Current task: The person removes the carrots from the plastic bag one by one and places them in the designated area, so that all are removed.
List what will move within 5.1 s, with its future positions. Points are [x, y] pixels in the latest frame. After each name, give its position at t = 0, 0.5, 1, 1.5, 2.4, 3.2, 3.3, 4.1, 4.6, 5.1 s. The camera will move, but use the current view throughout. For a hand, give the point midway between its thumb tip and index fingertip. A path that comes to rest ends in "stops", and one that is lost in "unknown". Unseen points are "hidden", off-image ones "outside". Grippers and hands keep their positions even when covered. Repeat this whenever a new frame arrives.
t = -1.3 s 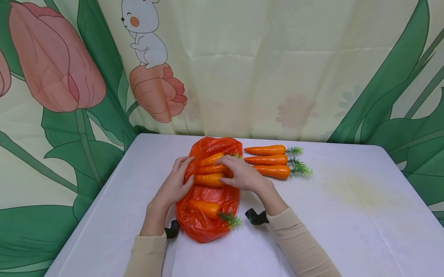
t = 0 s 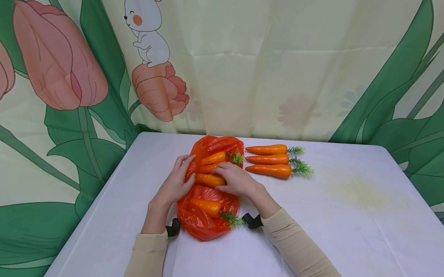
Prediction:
orange toy carrot: [210, 180] [209, 181] [213, 178] [224, 172] [256, 173] [272, 182] stops
right hand: [215, 182] [215, 183] [219, 180] [233, 174] [264, 177] [282, 184] [282, 185] [285, 183] stops

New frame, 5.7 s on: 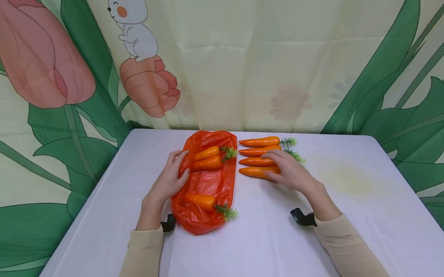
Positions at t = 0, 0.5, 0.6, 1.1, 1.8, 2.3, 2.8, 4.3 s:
orange toy carrot: [201, 201] [201, 201] [201, 201] [201, 201] [201, 201] [199, 199] [199, 200] [254, 160]
right hand: [266, 167] [242, 165] [239, 166] [224, 171] [208, 190] [202, 201] [202, 204] [265, 161]

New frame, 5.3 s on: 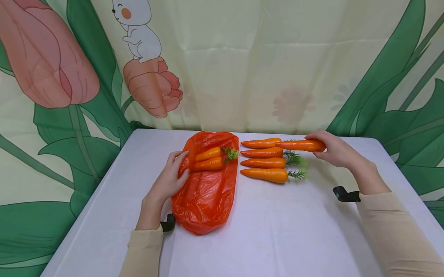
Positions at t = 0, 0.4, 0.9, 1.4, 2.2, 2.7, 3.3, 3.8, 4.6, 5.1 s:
orange toy carrot: [303, 145] [314, 147] [316, 151] [317, 154] [318, 151] stops
right hand: [314, 147] [325, 147] [327, 152] [328, 155] [330, 153] [330, 152] [325, 148] [303, 142] [250, 141] [223, 148]

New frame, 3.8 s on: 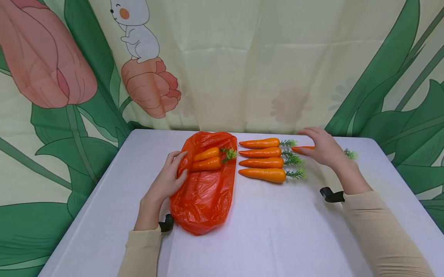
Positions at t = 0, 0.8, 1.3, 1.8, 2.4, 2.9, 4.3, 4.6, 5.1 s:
orange toy carrot: [207, 165] [207, 165] [207, 165] [207, 165] [205, 165] [205, 166] [217, 156] [225, 153] [253, 150]
right hand: [301, 142] [248, 141] [222, 149] [212, 158] [211, 164] [210, 166] [227, 156] [237, 153] [265, 150]

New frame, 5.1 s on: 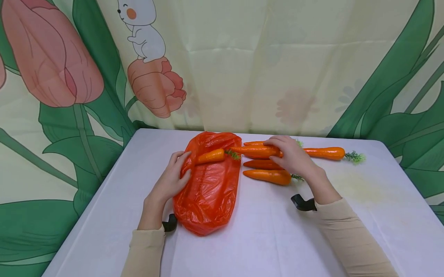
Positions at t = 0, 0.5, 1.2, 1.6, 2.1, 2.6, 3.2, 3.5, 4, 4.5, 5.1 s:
orange toy carrot: [258, 152] [294, 150] [325, 154] [329, 157] [333, 162] stops
right hand: [270, 152] [305, 152] [338, 156] [344, 159] [345, 164] [345, 167] [349, 168] [347, 166] [346, 165] [328, 156] [299, 147]

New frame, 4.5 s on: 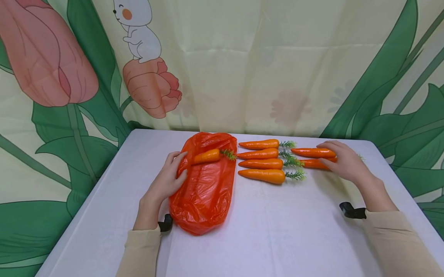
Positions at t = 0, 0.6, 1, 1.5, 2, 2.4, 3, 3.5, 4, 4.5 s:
right hand: [321, 155] [293, 147] [278, 145] [254, 145] [235, 145] [219, 147] [205, 149] [204, 152] [205, 155] [206, 158]

